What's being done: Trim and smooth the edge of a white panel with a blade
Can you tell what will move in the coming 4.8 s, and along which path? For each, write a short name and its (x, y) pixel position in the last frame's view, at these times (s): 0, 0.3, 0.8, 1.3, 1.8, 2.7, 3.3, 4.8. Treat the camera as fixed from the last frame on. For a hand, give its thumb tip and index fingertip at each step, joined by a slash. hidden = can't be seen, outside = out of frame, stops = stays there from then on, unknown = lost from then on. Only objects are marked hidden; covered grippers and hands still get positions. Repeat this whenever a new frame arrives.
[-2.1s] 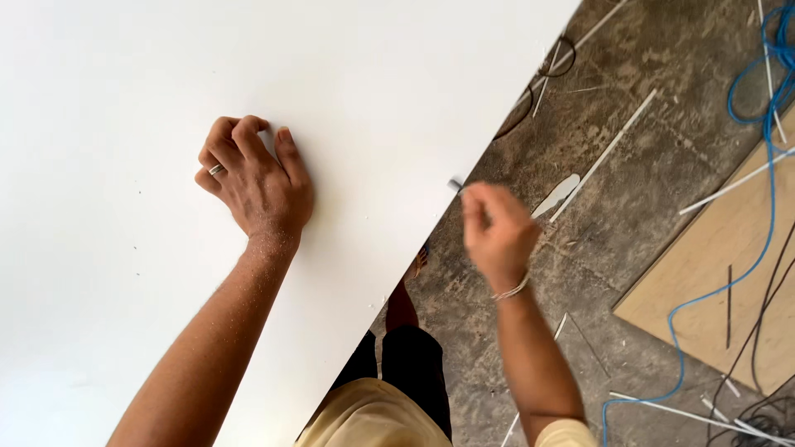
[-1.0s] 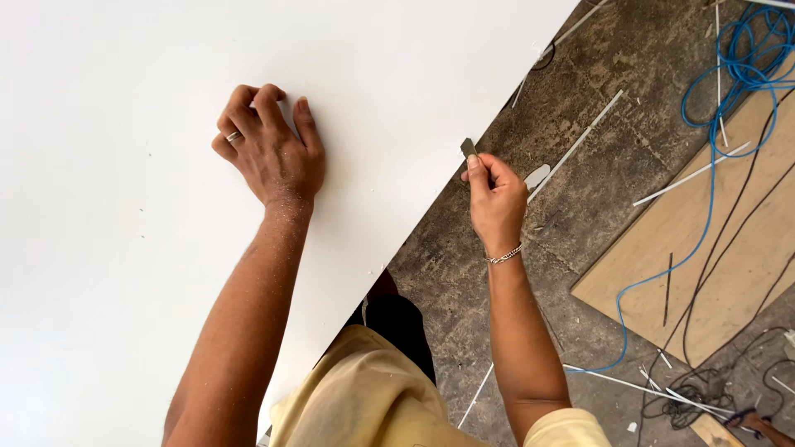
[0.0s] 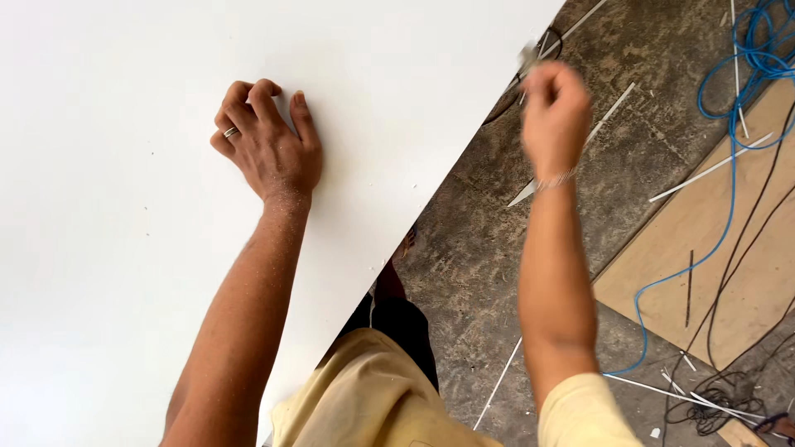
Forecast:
small metal blade: (528, 58) (555, 8) (504, 93) (494, 92) (458, 125) (429, 169) (505, 83) (452, 175)
left hand: (294, 98)/(277, 96) (294, 96)/(276, 95) (293, 96)/(276, 94) (290, 94)/(273, 94) (289, 93)/(273, 92) (289, 94)/(275, 91) (430, 292)/(440, 274) (451, 268)/(447, 250)
right hand: (530, 83)/(522, 85) (556, 52)/(556, 10) (496, 129)/(498, 110) (491, 119)/(492, 100) (468, 132)/(464, 115) (438, 172)/(445, 171) (511, 97)/(508, 79) (453, 158)/(448, 144)

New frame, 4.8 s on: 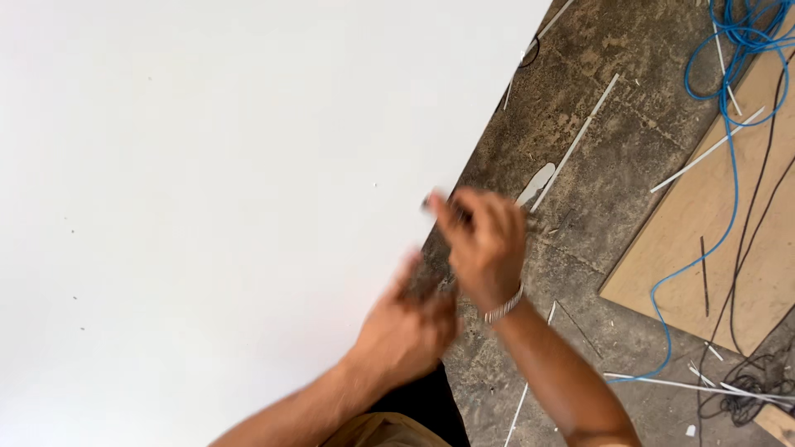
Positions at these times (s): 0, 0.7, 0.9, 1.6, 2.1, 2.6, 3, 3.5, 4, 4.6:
small metal blade: (450, 211) (472, 170) (450, 202) (402, 292) (447, 185) (464, 255) (344, 390) (394, 289) (349, 411) outside
left hand: (463, 323)/(455, 299) (360, 112)/(335, 61) (360, 116)/(353, 72) (354, 320)/(367, 315) (440, 73)/(417, 92) (362, 399)/(370, 360) outside outside outside outside
right hand: (448, 188)/(440, 176) (446, 164)/(464, 160) (437, 179)/(459, 173) (398, 281)/(410, 272) (454, 201)/(458, 186) (461, 269)/(459, 255) (350, 392)/(354, 379) (410, 303)/(384, 296) (356, 426)/(352, 408) outside

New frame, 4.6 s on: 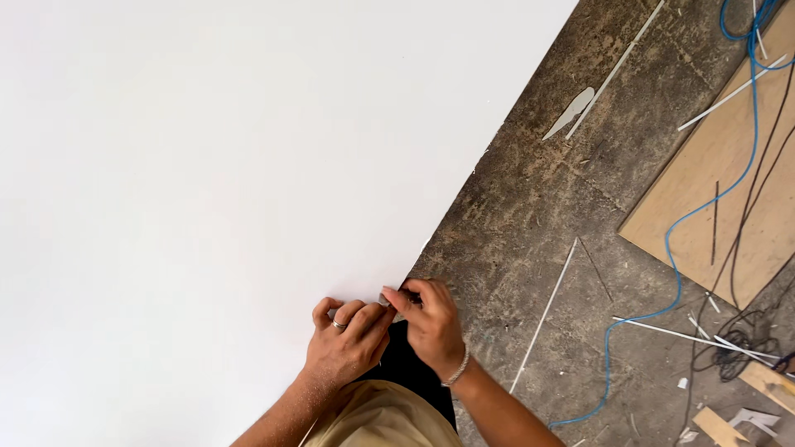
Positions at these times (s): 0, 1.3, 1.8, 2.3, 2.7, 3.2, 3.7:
small metal blade: (395, 298) (442, 206) (533, 114) (341, 398) (437, 210) (462, 177) (384, 300)
left hand: (380, 317)/(391, 304) (358, 328)/(373, 322) (261, 289)/(249, 280) (241, 306)/(245, 284) (239, 312)/(241, 291) (239, 307)/(240, 290) (251, 292)/(239, 283)
right hand: (403, 285)/(391, 272) (452, 211)/(451, 205) (527, 127)/(522, 105) (338, 391)/(335, 389) (450, 230)/(434, 216) (466, 206)/(458, 191) (419, 289)/(405, 278)

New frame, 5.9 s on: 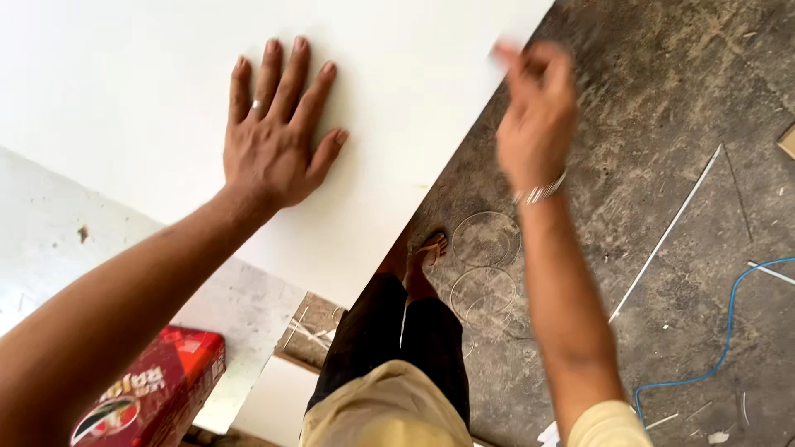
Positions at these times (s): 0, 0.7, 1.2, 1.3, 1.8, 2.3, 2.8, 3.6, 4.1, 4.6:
small metal blade: (507, 53) outside outside (532, 30) (343, 332) (348, 314) (355, 293) (529, 12) (347, 339) (377, 289)
left hand: (343, 130)/(329, 62) (312, 95)/(313, 60) (307, 85)/(307, 49) (307, 87)/(305, 48) (307, 100)/(306, 63) (309, 91)/(305, 52) (313, 96)/(310, 57) (308, 92)/(305, 52) (309, 105)/(312, 67) (308, 96)/(306, 56)
right hand: (513, 56)/(505, 47) (438, 244)/(430, 237) outside (542, 45)/(536, 34) (371, 326)/(356, 315) outside (352, 297)/(365, 287) (539, 32)/(534, 17) (364, 335)/(354, 327) outside

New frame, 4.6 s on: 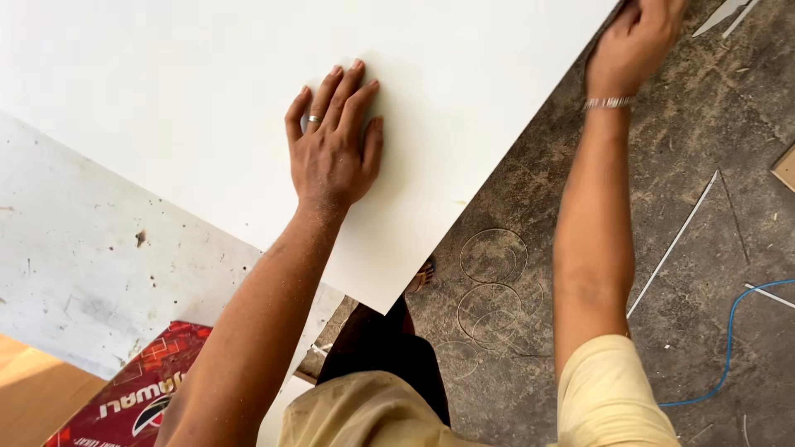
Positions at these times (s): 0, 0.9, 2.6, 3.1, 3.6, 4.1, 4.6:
small metal blade: (414, 293) (484, 188) (354, 371) (540, 207) (526, 123) (384, 320) (381, 330)
left hand: (373, 117)/(373, 84) (375, 126)/(374, 100) unknown
right hand: (636, 12)/outside (489, 193)/(487, 181) (360, 371)/(369, 361) (542, 216)/(533, 212) (533, 135)/(522, 145) (387, 322)/(386, 318) (383, 341)/(382, 332)

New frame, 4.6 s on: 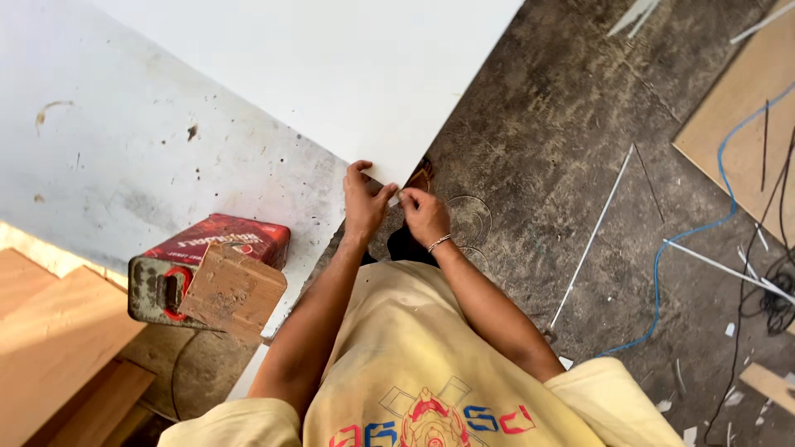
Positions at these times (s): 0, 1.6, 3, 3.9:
small metal blade: (399, 195) (387, 207) (461, 105) outside
left hand: (395, 188)/(367, 168) (369, 203)/(362, 199) outside outside
right hand: (401, 201)/(398, 200) (390, 211)/(380, 204) (467, 105)/(456, 108) outside

